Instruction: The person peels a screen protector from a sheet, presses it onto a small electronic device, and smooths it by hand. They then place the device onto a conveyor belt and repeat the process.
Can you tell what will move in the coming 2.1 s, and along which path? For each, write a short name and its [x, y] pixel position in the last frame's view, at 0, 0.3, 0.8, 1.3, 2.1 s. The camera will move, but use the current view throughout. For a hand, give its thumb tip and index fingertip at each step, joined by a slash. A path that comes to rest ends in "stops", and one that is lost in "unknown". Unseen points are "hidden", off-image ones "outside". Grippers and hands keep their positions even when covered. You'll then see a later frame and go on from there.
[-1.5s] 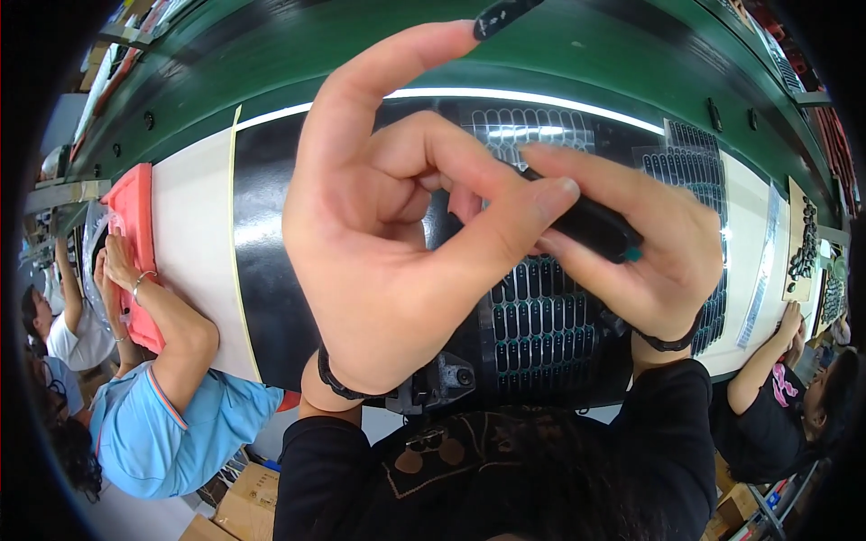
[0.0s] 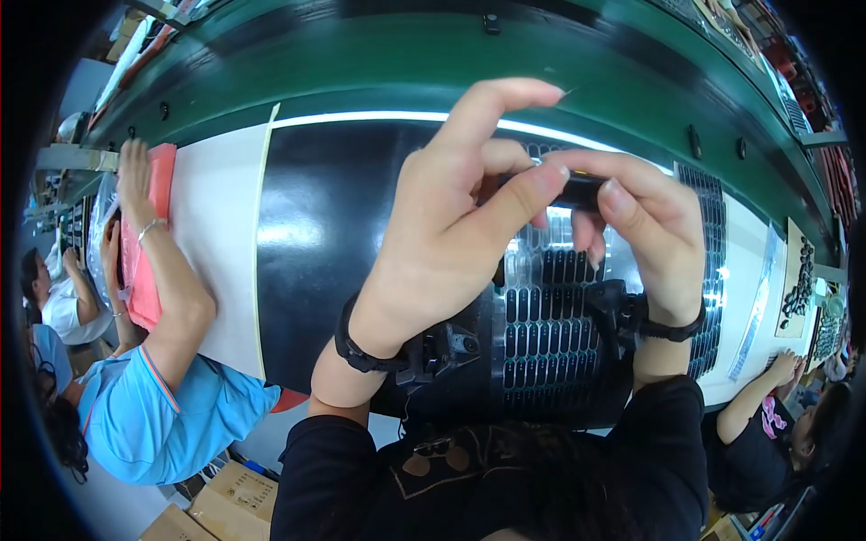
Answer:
small black electronic device: [571, 191] [530, 80] [518, 72] [501, 60] [501, 60]
small black electronic device: [491, 23] [491, 23] [493, 73] [494, 123] [544, 182]
black oval screen protector: [570, 92] [378, 7] [415, 26] [512, 98] [522, 124]
left hand: [548, 165]/[547, 97] [396, 98]/[375, 33] [420, 126]/[385, 43] [470, 172]/[443, 73] [477, 188]/[447, 105]
right hand: [606, 180]/[560, 159] [553, 66]/[531, 64] [451, 16]/outside [516, 108]/[489, 100] [555, 215]/[568, 148]

